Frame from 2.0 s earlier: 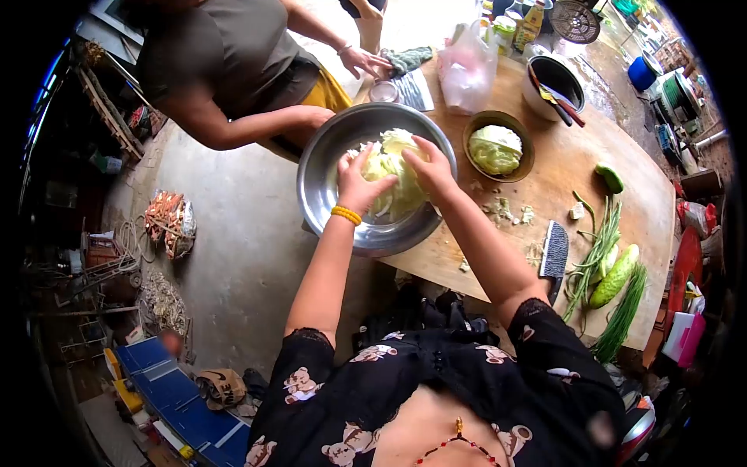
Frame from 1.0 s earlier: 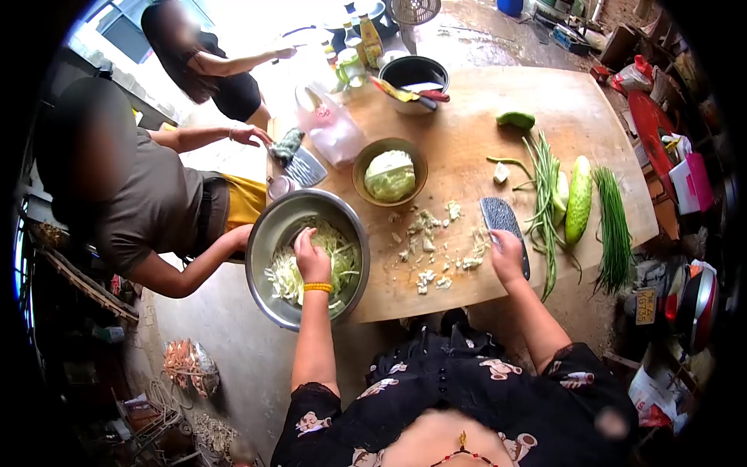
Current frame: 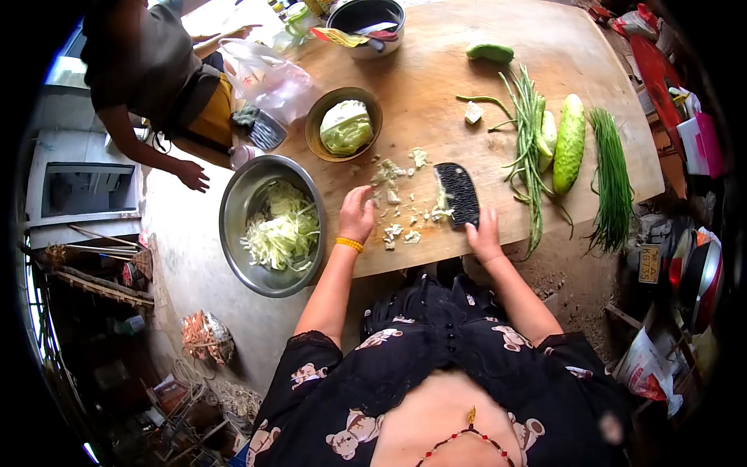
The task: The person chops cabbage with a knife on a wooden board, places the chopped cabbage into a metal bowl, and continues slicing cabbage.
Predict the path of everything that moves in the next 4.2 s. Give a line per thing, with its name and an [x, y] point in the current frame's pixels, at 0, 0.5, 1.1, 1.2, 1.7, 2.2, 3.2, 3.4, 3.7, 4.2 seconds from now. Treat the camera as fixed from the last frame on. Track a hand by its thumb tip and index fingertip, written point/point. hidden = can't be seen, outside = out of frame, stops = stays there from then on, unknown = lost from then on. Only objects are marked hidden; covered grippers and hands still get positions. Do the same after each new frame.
black-handled cleaver: [459, 196] [449, 162] [387, 177] [384, 181] [417, 188] [421, 225] [282, 252] [263, 250] [260, 234] [332, 218]
small chopped cabbage scraps: [409, 201] [395, 207] [398, 216] [398, 217] [391, 220] [398, 222] [285, 217] hidden hidden hidden
left hand: [369, 203]/[368, 189] [370, 182]/[355, 172] [393, 205]/[370, 182] [392, 213]/[370, 190] [373, 233]/[353, 214] [388, 222]/[367, 199] [291, 210]/[274, 199] [273, 220]/[266, 215] [256, 230]/[254, 229] [265, 224]/[256, 220]
right hand: [469, 225]/[479, 204] [466, 189]/[473, 168] [423, 190]/[413, 170] [421, 191]/[408, 172] [454, 208]/[454, 188] [440, 252]/[449, 231] [306, 253]/[305, 228] [297, 259]/[292, 234] [306, 243]/[302, 217] [368, 235]/[374, 210]

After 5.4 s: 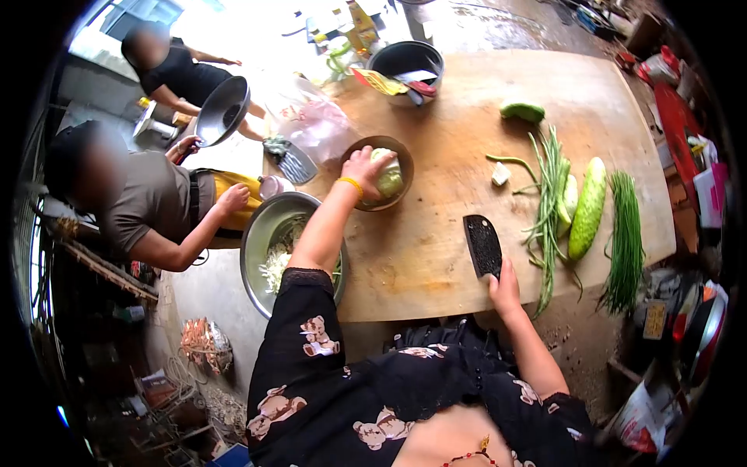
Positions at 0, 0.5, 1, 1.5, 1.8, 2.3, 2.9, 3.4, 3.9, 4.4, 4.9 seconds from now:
black-handled cleaver: [483, 246] [483, 246] [471, 249] [466, 252] [465, 252] [468, 251] [429, 258] [434, 250] [421, 243] [419, 248] [417, 248]
chunk of cabbage: [382, 173] [368, 157] [394, 261] [403, 258] [401, 263] [403, 267] [399, 270] [402, 266] [402, 266] stops
left hand: [380, 197]/[394, 156] [382, 177]/[356, 138] [397, 255]/[387, 246] [412, 252]/[366, 251] [418, 259]/[369, 255] [409, 291]/[384, 240] [419, 283]/[413, 256] [417, 281]/[422, 258] [416, 277]/[418, 264] [416, 280]/[418, 261] [420, 273]/[419, 267]
right hand: [492, 277]/[503, 254] [492, 276]/[504, 254] [487, 276]/[491, 253] [472, 277]/[473, 257] [474, 283]/[476, 264] [474, 278]/[479, 260] [444, 282]/[449, 272] [450, 276]/[456, 265] [442, 270]/[448, 263] stops

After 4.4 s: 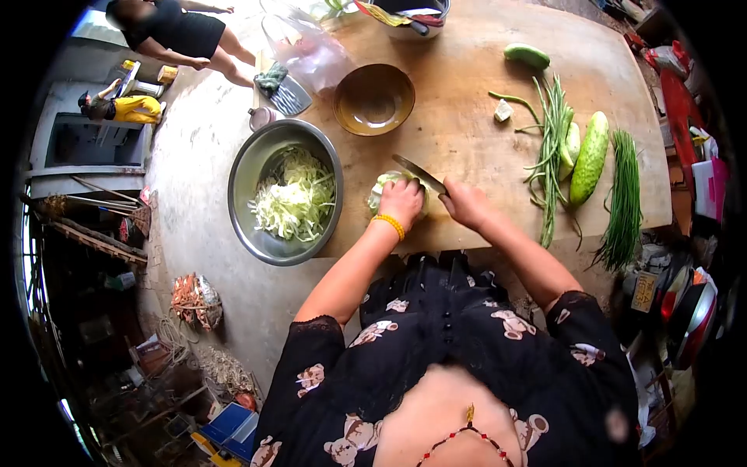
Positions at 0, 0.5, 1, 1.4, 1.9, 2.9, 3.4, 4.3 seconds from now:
left hand: [415, 212]/[417, 191] [420, 203]/[419, 197] [419, 208]/[421, 182] [417, 216]/[424, 168] stops
right hand: [444, 199]/[450, 191] [441, 199]/[449, 192] [441, 198]/[448, 189] [444, 199]/[451, 190] [439, 196]/[446, 176] unknown

